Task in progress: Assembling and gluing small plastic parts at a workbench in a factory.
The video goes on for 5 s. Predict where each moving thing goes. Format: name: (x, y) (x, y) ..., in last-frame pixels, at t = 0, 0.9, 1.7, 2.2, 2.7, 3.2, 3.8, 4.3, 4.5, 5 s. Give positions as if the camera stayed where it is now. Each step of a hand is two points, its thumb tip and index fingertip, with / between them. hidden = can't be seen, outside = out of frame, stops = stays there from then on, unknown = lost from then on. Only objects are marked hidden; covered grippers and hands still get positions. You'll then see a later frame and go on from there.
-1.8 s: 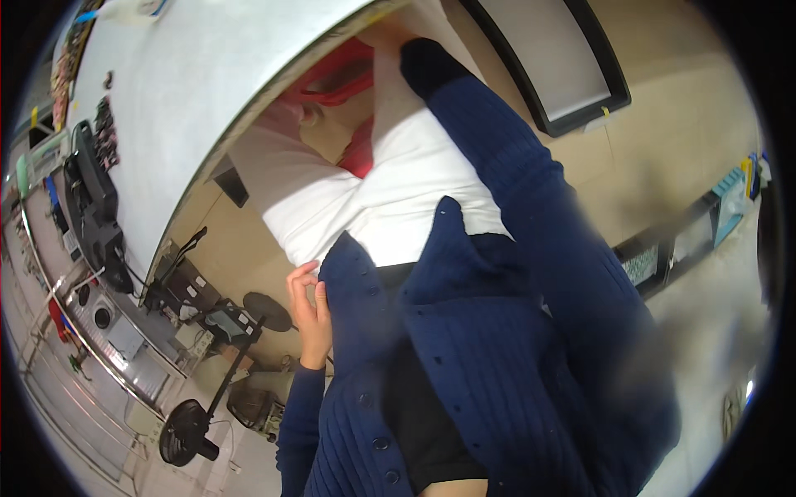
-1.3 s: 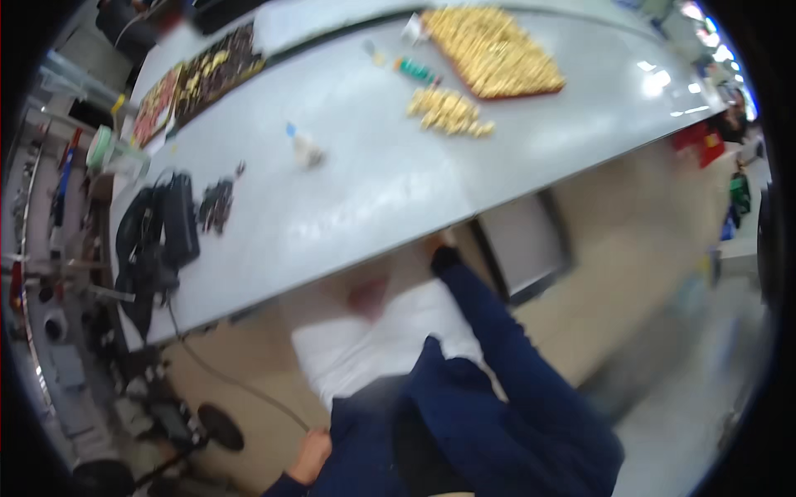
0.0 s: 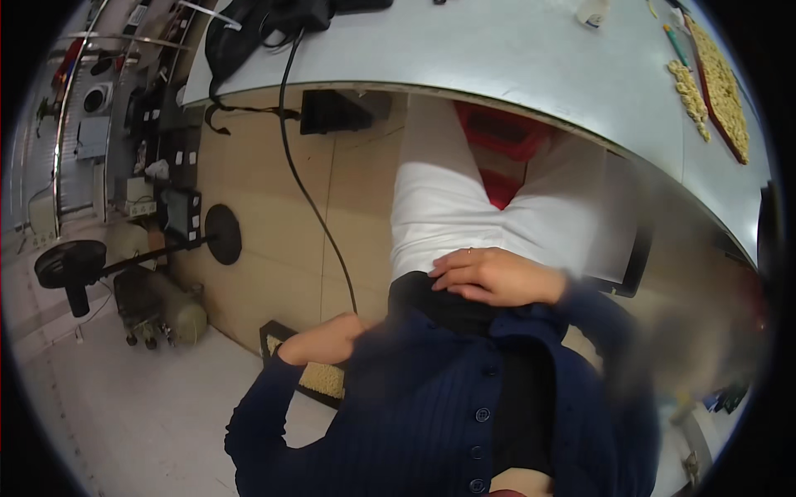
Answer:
thin white cigarette-like stick: hidden hidden (412, 273) hidden hidden hidden (381, 269) (481, 166) (509, 150) (564, 122)
left hand: (377, 351)/(383, 349) (400, 292)/(407, 282) (417, 277)/(414, 268) (417, 263)/(417, 250) (412, 226)/(394, 198) (408, 238)/(394, 213) (363, 273)/(360, 270) (466, 161)/(463, 168) (475, 146)/(469, 151) (541, 101)/(542, 76)
right hand: (461, 294)/(443, 287) (428, 281)/(433, 260) (429, 266)/(433, 262) (415, 271)/(422, 260) (401, 263)/(403, 246) (405, 266)/(408, 251) (400, 269)/(401, 255) (488, 176)/(490, 153) (501, 162)/(500, 153) (562, 135)/(565, 130)

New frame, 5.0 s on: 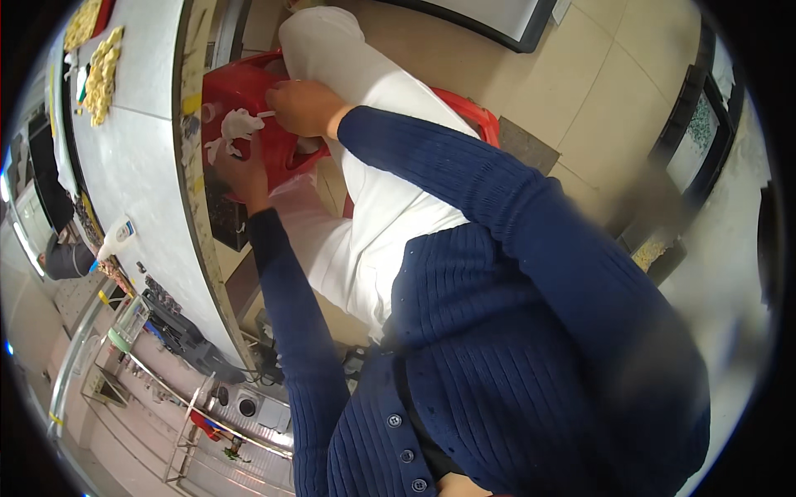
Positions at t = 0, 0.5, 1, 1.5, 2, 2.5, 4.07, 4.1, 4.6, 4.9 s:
crumpled white tissue: (231, 134) (230, 131) (235, 169) (287, 174) (298, 149) (300, 182) (245, 126) (244, 127) (227, 195) (237, 201)
thin white cigarette-like stick: (265, 114) (262, 111) hidden hidden hidden hidden hidden hidden (234, 126) (230, 130)
left hand: (253, 132)/(227, 133) (240, 132)/(232, 134) (227, 182)/(229, 186) (261, 181)/(262, 178) (280, 177)/(277, 164) (268, 183)/(273, 171) (247, 136)/(232, 128) (245, 138)/(232, 130) (217, 210)/(213, 213) (231, 214)/(227, 218)
right hand: (281, 116)/(278, 107) (279, 117)/(280, 108) (232, 130)/(234, 123) (274, 166)/(274, 154) (308, 109)/(305, 110) (294, 183)/(296, 162) (266, 114)/(270, 104) (267, 112)/(269, 104) (242, 119)/(245, 116) (241, 123)/(242, 121)

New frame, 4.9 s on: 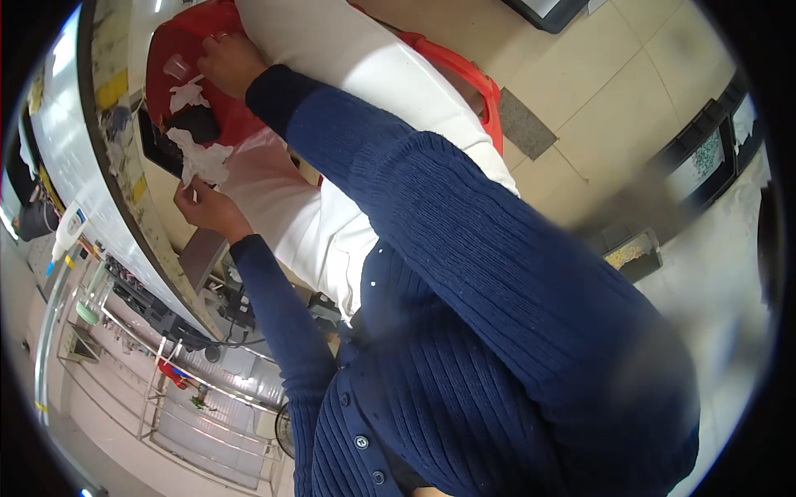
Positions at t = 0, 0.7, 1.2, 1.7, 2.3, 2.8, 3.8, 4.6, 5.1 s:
crumpled white tissue: (201, 159) (204, 154) (214, 148) (198, 163) (201, 107) (201, 98) (224, 105) (214, 90) (199, 89)
left hand: (193, 175)/(190, 178) (199, 169)/(201, 176) (211, 163)/(209, 169) (196, 177)/(196, 184) (189, 121)/(188, 128) (188, 109)/(187, 116) (205, 100)/(186, 113) (228, 96)/(197, 100) (211, 85)/(177, 93)
right hand: (211, 69)/(212, 67) (152, 82)/(153, 72) (174, 76)/(160, 71) (204, 77)/(204, 64) (202, 79)/(204, 63) (194, 61)/(185, 50) (170, 59)/(158, 62) (169, 62)/(153, 65) (164, 53)/(147, 54)

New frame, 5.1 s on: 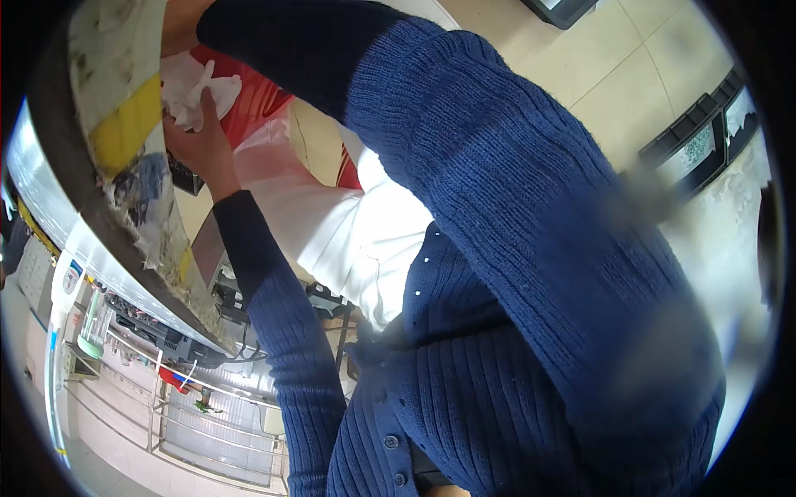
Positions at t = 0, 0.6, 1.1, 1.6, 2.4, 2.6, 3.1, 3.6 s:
crumpled white tissue: (195, 91) (168, 108) hidden hidden hidden hidden hidden hidden
left hand: (210, 85)/(168, 96) (165, 105)/(152, 123) (170, 87)/(155, 96) (166, 124)/(151, 129) (281, 468)/(250, 450) outside (250, 381)/(243, 382) (266, 283)/(260, 284)
right hand: (149, 52)/(130, 54) (157, 35)/(138, 32) (164, 49)/(154, 43) (180, 36)/(168, 12) (719, 329)/(745, 306) (614, 436)/(633, 462) (218, 18)/(211, 6) (202, 27)/(192, 23)

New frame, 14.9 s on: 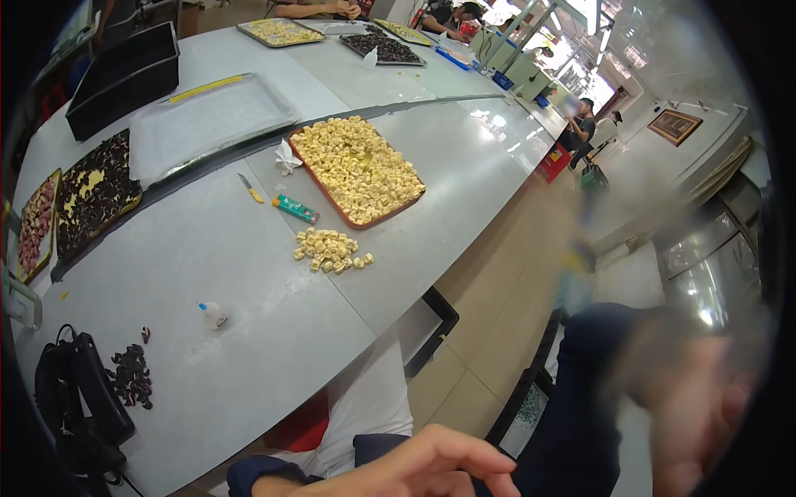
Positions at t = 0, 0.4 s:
left hand: (404, 491)/(498, 458) (383, 460)/(491, 452)

